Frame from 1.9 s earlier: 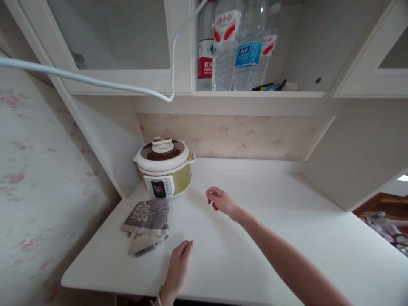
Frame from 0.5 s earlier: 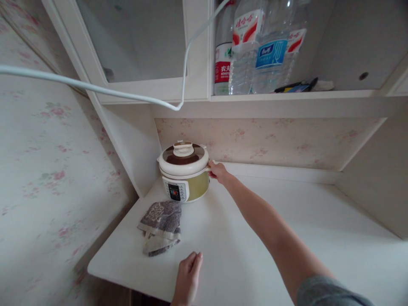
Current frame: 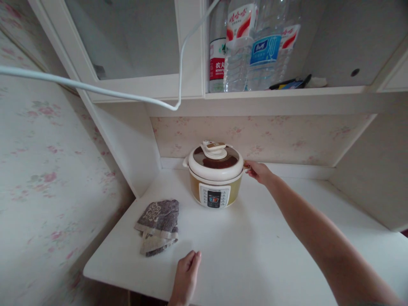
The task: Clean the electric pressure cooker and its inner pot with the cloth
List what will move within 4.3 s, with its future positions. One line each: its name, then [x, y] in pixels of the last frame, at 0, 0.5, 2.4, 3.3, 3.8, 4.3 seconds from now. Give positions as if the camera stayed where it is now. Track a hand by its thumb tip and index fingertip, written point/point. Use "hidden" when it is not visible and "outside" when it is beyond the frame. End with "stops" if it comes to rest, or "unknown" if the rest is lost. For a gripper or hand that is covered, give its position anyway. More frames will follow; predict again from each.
olive and white pressure cooker body: [215, 186] [224, 187] [226, 186] [232, 186] stops
round white and brown cooker lid: [215, 159] [225, 159] [226, 159] [232, 159] stops
gray patterned cloth: [159, 225] [159, 225] [269, 237] [268, 237] [272, 242] [275, 239]
left hand: [200, 252]/[193, 268] [203, 254]/[196, 270] [227, 204]/[203, 183] [220, 191]/[212, 178] [210, 161]/[209, 153] [212, 158]/[208, 152]
right hand: [243, 163]/[245, 165] [272, 170]/[276, 168] [284, 264]/[278, 248] [284, 266]/[280, 249] [287, 225]/[283, 221] [226, 142]/[234, 138]

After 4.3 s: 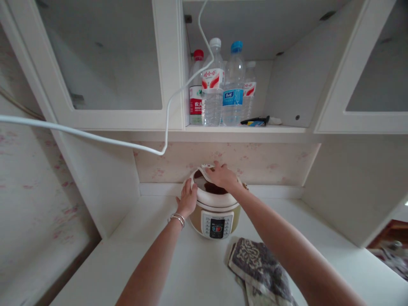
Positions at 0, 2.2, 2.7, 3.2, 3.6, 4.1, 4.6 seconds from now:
round white and brown cooker lid: [214, 187] hidden [274, 215] [269, 215] [272, 216] [278, 223] [278, 223]
left hand: [195, 186]/[191, 179] [196, 186]/[191, 180] [196, 187]/[192, 180] [196, 187]/[192, 181] [196, 187]/[192, 181] [201, 188]/[191, 184] [197, 188]/[199, 185]

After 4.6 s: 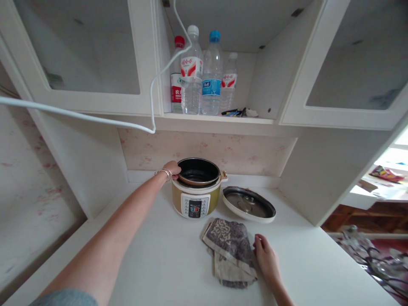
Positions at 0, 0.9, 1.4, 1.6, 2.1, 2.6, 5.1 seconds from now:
gold inner pot with black lining: [198, 173] [197, 170] [183, 158] [166, 164] [123, 211] [127, 226] [135, 221]
gray patterned cloth: [230, 250] [230, 250] [230, 250] [230, 250] [230, 250] [230, 250] [130, 210]
left hand: [179, 173]/[180, 171] [180, 164]/[179, 162] [161, 154]/[158, 152] [140, 162]/[135, 160] [91, 218]/[82, 211] [102, 235]/[93, 231] [110, 221]/[114, 215]

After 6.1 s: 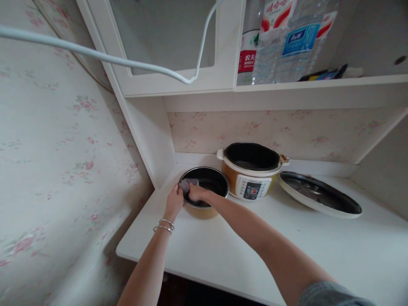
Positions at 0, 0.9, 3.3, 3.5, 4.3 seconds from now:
gray patterned cloth: [188, 186] [195, 177] [192, 184] [209, 178] hidden
right hand: [186, 196]/[187, 190] [195, 192]/[195, 198] [199, 191]/[197, 193] [200, 190]/[199, 190] unknown

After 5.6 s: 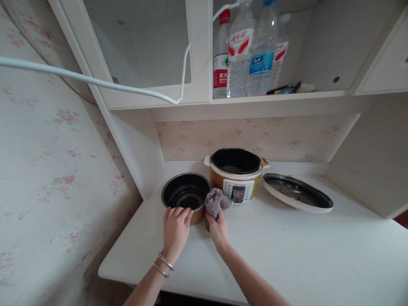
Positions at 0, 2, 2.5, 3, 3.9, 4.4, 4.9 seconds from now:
left hand: [192, 213]/[193, 212] [178, 216]/[191, 201] [167, 206]/[176, 202] [192, 207]/[200, 197] [185, 208]/[190, 202] [163, 205]/[173, 197] [192, 206]/[194, 204]
right hand: [209, 214]/[212, 202] [203, 209]/[206, 197] [202, 211]/[206, 197] [203, 212]/[205, 198] [204, 212]/[206, 198] stops

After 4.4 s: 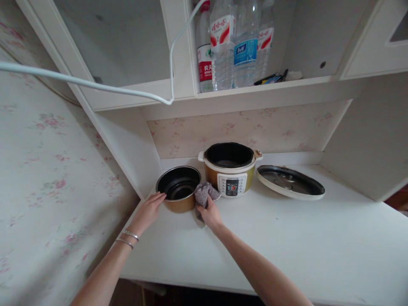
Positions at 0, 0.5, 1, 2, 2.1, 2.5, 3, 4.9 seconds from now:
gray patterned cloth: [205, 195] [206, 196] [204, 198] [237, 230] [248, 223] [242, 207] [225, 144] [225, 161]
left hand: [157, 202]/[168, 195] [186, 201]/[188, 199] [190, 190]/[195, 187] [218, 187]/[220, 186] [246, 216]/[244, 198] [239, 204]/[241, 190] [229, 137]/[226, 130] [234, 158]/[233, 157]
right hand: [199, 206]/[203, 193] [200, 208]/[203, 194] [199, 212]/[202, 196] [246, 225]/[241, 218] [254, 219]/[249, 213] [268, 207]/[255, 206] [277, 217]/[281, 209] [278, 214]/[282, 208]

